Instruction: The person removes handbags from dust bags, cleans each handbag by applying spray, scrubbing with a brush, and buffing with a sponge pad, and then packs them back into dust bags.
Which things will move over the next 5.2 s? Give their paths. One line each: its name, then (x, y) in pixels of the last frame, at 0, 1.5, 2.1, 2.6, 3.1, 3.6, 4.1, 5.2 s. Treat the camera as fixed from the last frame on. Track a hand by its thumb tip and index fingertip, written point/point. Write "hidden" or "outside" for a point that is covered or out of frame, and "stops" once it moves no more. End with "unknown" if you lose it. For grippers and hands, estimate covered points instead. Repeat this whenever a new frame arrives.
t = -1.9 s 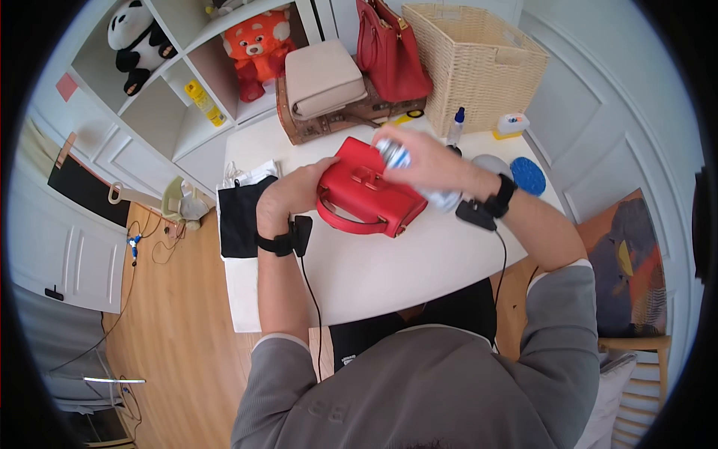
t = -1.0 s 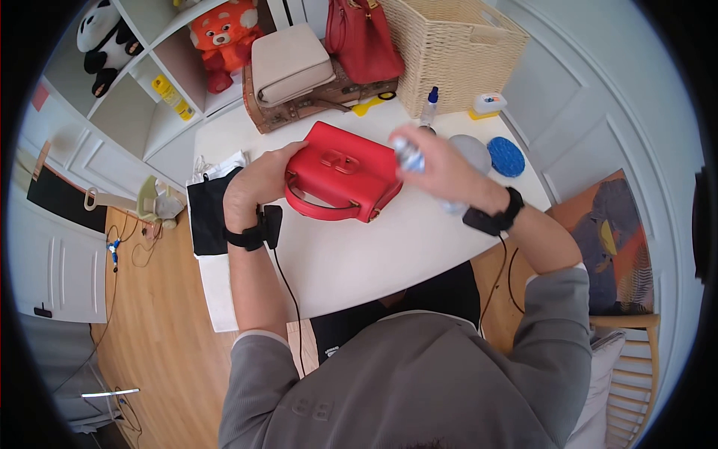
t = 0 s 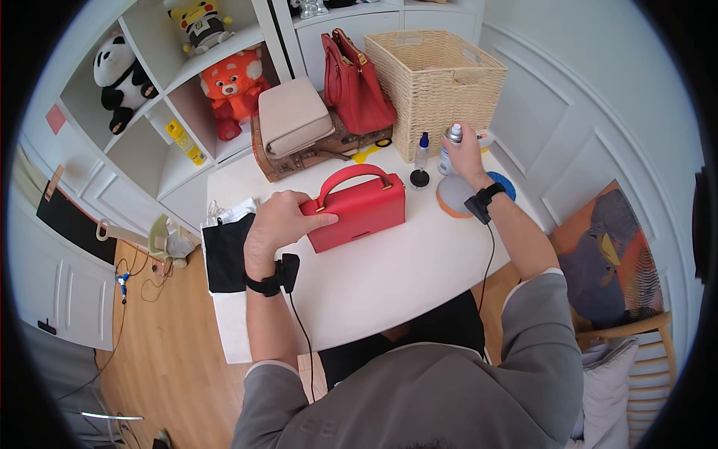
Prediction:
red top-handle flap handbag with V logo: (356, 210) (354, 202) (353, 201) (360, 220) (355, 226) (360, 222) (361, 220) (349, 218)
small clear spray bottle with blue cap: (422, 152) (439, 143) (416, 197) (433, 160) (374, 198) (423, 198) (435, 165) (422, 154)
left hand: (335, 221)/(310, 217) (338, 217)/(322, 197) (336, 214)/(318, 194) (327, 234)/(335, 209) (325, 245)/(325, 194) (324, 239)/(332, 197) (328, 240)/(325, 210) (334, 235)/(327, 204)
right hand: (443, 139)/(452, 128) (436, 142)/(432, 117) (403, 206)/(397, 191) (422, 165)/(417, 147) (363, 203)/(354, 189) (416, 197)/(413, 186) (428, 170)/(426, 158) (425, 144)/(425, 135)

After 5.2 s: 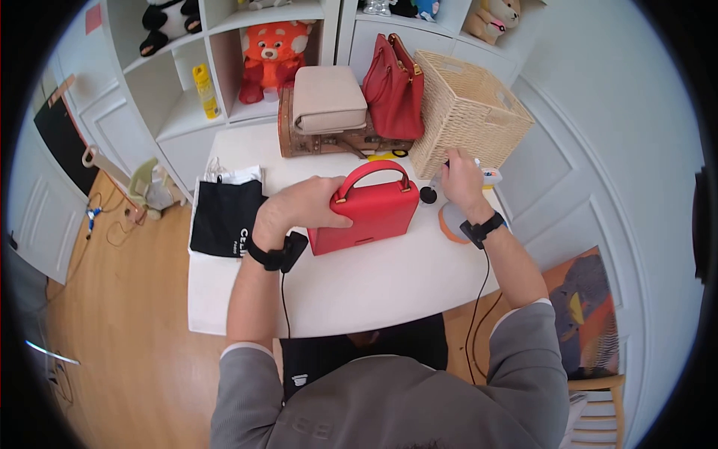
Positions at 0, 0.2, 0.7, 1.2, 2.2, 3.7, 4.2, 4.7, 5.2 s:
red top-handle flap handbag with V logo: (365, 213) (364, 215) (359, 191) (354, 199) (358, 204) (360, 191) (367, 191) (351, 186) (337, 185)
round black brush with white bristles: (427, 195) (428, 196) (427, 170) (356, 173) (383, 146) (378, 149) (378, 151) (392, 142) (344, 170)
left hand: (347, 225)/(345, 194) (346, 224)/(346, 196) (351, 201)/(345, 181) (365, 190)/(368, 175) (361, 192)/(364, 181) (351, 161)/(351, 146) (366, 179)/(358, 162) (332, 170)/(335, 159) (304, 132)/(331, 150)
right hand: (447, 167)/(450, 159) (429, 194)/(426, 181) (423, 179)/(430, 156) (360, 187)/(360, 162) (383, 159)/(393, 140) (382, 159)/(390, 141) (376, 161)/(385, 142) (391, 153)/(403, 135) (347, 182)/(353, 162)

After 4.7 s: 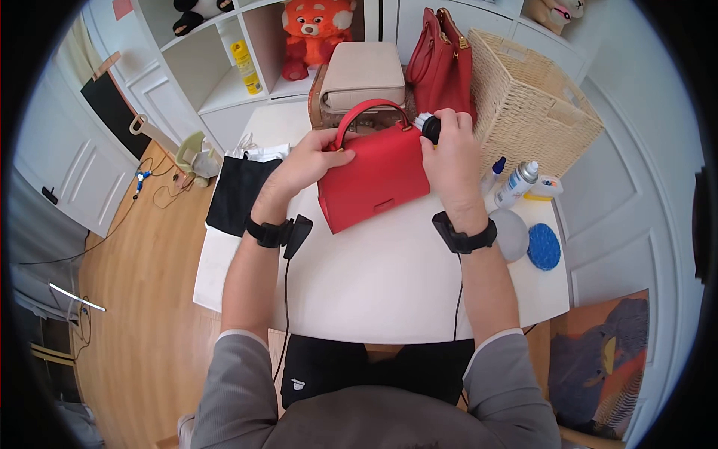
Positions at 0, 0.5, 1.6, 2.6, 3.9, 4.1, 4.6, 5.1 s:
red top-handle flap handbag with V logo: (375, 174) (357, 172) (372, 170) (368, 179) (371, 172) (373, 166) (374, 178) (375, 181)
round black brush with white bristles: (429, 127) (364, 155) (362, 173) (377, 193) (366, 219) (335, 236) (434, 168) (363, 167)
left hand: (351, 153)/(360, 142) (319, 108)/(356, 131) (352, 150)/(349, 139) (357, 171)/(355, 144) (354, 160)/(342, 137) (354, 160)/(342, 137) (358, 172)/(350, 140) (357, 186)/(357, 145)
right hand: (426, 140)/(441, 119) (365, 169)/(372, 146) (358, 187)/(367, 161) (374, 205)/(383, 181) (366, 234)/(369, 211) (338, 253)/(338, 228) (430, 178)/(439, 155) (362, 184)/(368, 156)

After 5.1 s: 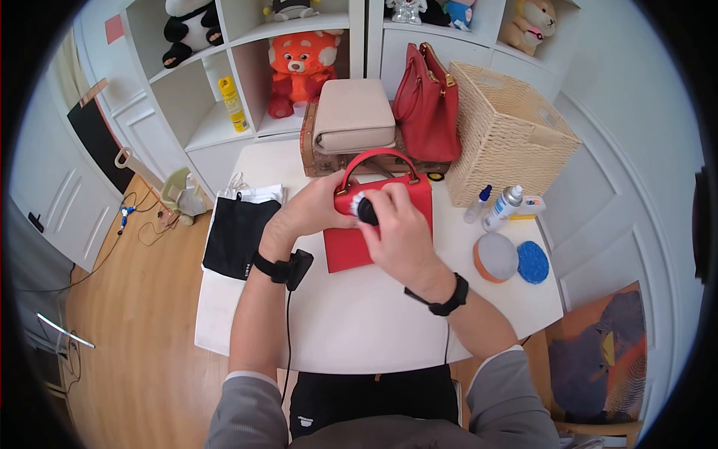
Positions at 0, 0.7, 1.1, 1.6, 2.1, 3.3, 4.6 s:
red top-handle flap handbag with V logo: (374, 219) (379, 207) (375, 208) (378, 207) (376, 202) (381, 219) (381, 224)
round black brush with white bristles: (365, 208) (340, 233) (424, 178) (370, 234) (383, 226) (406, 239) (406, 259)
left hand: (357, 224)/(353, 185) (341, 164)/(346, 176) (357, 182)/(341, 180) (358, 185)/(344, 178) (359, 190)/(340, 175) (376, 203)/(370, 170) (368, 227)/(396, 207)
right hand: (364, 223)/(370, 197) (343, 253)/(342, 235) (423, 189)/(434, 173) (374, 248)/(375, 226) (392, 233)/(397, 213) (411, 251)/(418, 238) (414, 259)/(382, 226)

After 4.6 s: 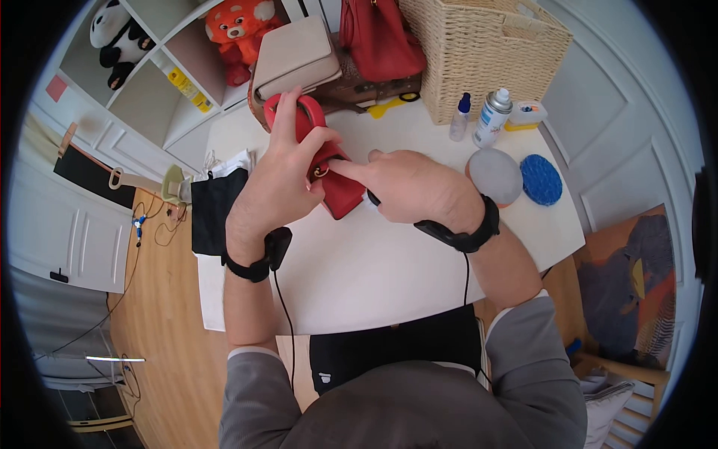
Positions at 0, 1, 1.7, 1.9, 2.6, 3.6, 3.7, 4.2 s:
red top-handle flap handbag with V logo: (328, 166) (310, 162) (296, 172) (301, 172) (304, 171) (310, 165) (304, 170) (302, 173)
round black brush with white bristles: (372, 198) (351, 204) (324, 187) (343, 169) (346, 184) (347, 193) (340, 173) (347, 192)
left hand: (317, 173)/(336, 142) (315, 177)/(319, 148) (318, 161)/(318, 146) (317, 162)/(319, 142) (310, 169)/(325, 140) (311, 166)/(327, 138) (312, 166)/(325, 129) (305, 168)/(324, 142)
right hand: (382, 197)/(336, 167) (363, 212)/(342, 180) (333, 196)/(322, 178) (343, 182)/(346, 158) (352, 197)/(342, 178) (372, 199)/(371, 196) (364, 186)/(365, 183) (368, 202)/(367, 200)

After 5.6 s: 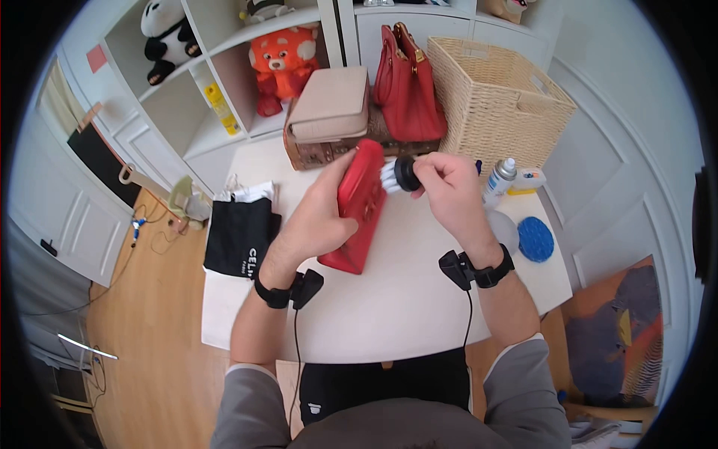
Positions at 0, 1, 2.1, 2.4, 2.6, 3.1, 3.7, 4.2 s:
red top-handle flap handbag with V logo: (359, 210) (363, 210) (341, 212) (352, 199) (347, 203) (349, 204) (357, 200) (352, 206)
round black brush with white bristles: (401, 174) (348, 213) (342, 197) (395, 163) (345, 198) (345, 201) (407, 151) (398, 210)
left hand: (348, 217)/(353, 154) (332, 158)/(342, 176) (319, 151)/(331, 171) (325, 163)/(325, 170) (323, 162)/(325, 171) (334, 181)/(325, 171) (331, 176)/(325, 173) (338, 178)/(318, 164)
right hand: (419, 163)/(414, 171) (348, 222)/(348, 204) (345, 205)/(344, 187) (393, 168)/(398, 153) (346, 206)/(347, 192) (348, 205)/(347, 190) (408, 155)/(411, 140) (403, 216)/(397, 203)

